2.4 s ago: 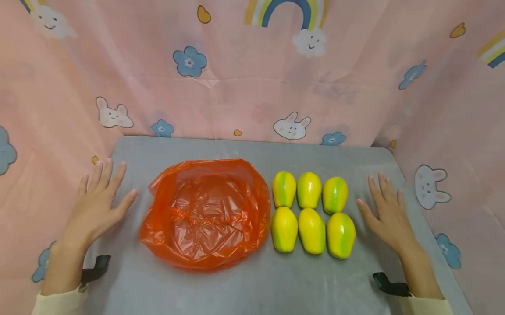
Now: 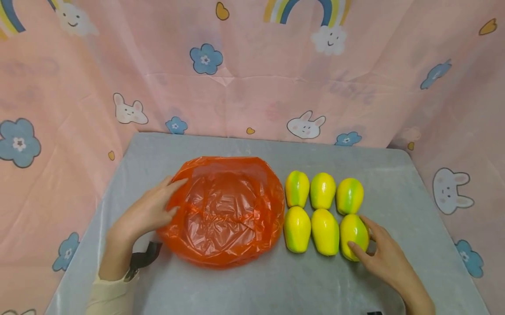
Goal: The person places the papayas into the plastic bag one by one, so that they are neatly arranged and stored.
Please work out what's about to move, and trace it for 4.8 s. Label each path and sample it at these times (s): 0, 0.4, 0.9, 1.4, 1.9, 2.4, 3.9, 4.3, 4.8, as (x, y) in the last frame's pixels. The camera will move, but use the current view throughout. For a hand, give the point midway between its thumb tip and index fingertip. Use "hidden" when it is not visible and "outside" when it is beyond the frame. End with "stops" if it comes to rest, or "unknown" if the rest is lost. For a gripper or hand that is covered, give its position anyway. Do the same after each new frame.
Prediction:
yellow-green papaya: (353, 237) (355, 237) (362, 231) (356, 220) (329, 206) (299, 198) (222, 186) (213, 187) (201, 187)
right hand: (359, 228) (359, 226) (366, 221) (363, 209) (335, 198) (305, 191) (228, 181) (219, 180) (206, 178)

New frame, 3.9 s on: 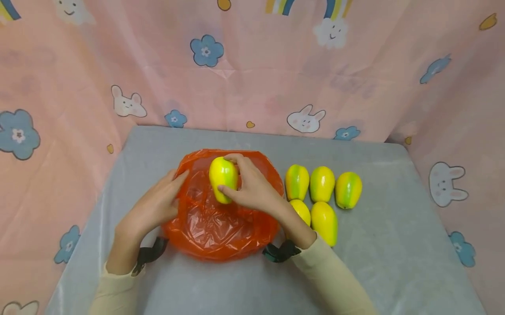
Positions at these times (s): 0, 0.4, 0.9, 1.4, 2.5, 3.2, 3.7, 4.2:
yellow-green papaya: (223, 179) (214, 179) (201, 180) (197, 182) stops
left hand: (200, 185) (197, 184) (191, 183) stops
right hand: (229, 174) (220, 173) (206, 172) (202, 174) (204, 175) (227, 173) (257, 178) (284, 190)

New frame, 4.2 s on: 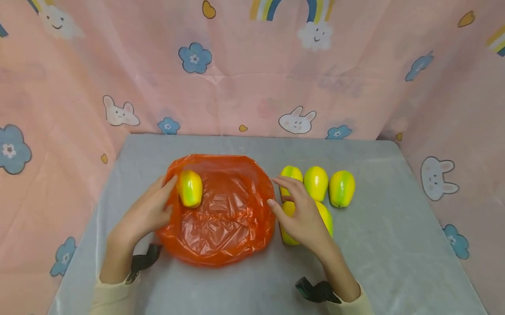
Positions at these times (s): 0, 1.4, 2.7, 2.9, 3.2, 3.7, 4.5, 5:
yellow-green papaya: (324, 221) (324, 221) (319, 224) (320, 222) (320, 216) (310, 210) (286, 196) (272, 187)
right hand: (277, 191) (322, 209) (327, 213) (328, 212) (329, 208) (319, 200) (295, 188) (282, 179)

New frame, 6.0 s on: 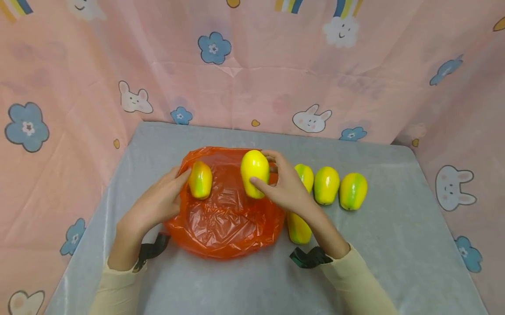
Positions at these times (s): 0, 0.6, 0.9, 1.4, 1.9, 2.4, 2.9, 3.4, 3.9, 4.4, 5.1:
yellow-green papaya: (255, 174) (239, 174) (231, 174) (224, 177) stops
right hand: (263, 166) (245, 167) (237, 166) (230, 168) (229, 171) (228, 170) (230, 170) (239, 174) (253, 181) (277, 189) (306, 201)

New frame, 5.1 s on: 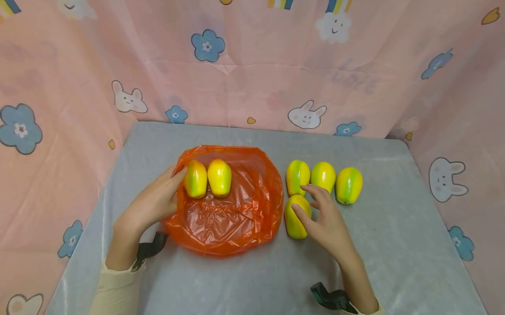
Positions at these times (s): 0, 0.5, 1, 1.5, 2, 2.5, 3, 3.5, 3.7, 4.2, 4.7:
yellow-green papaya: (297, 216) (297, 216) (298, 216) (298, 218) (297, 215) (298, 210) (297, 200) (287, 189) (281, 184) (266, 176) (258, 168)
right hand: (303, 196) (307, 200) (305, 206) (306, 207) (306, 207) (308, 201) (306, 193) (297, 181) (290, 178) (274, 168) (264, 160)

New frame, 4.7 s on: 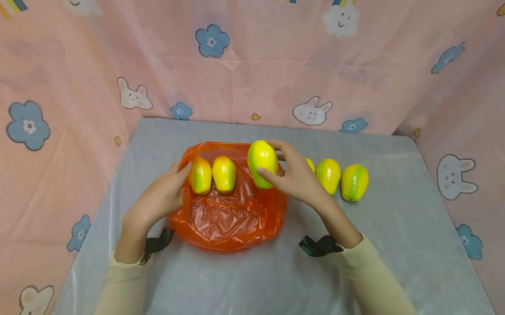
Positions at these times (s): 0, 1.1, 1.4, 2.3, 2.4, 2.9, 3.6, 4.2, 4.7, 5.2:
yellow-green papaya: (263, 164) (240, 168) (242, 168) (245, 173) (245, 172) (247, 172) stops
right hand: (268, 156) (243, 161) (248, 160) (250, 162) (250, 162) (250, 165) (256, 163) (289, 161) (324, 160) (350, 159)

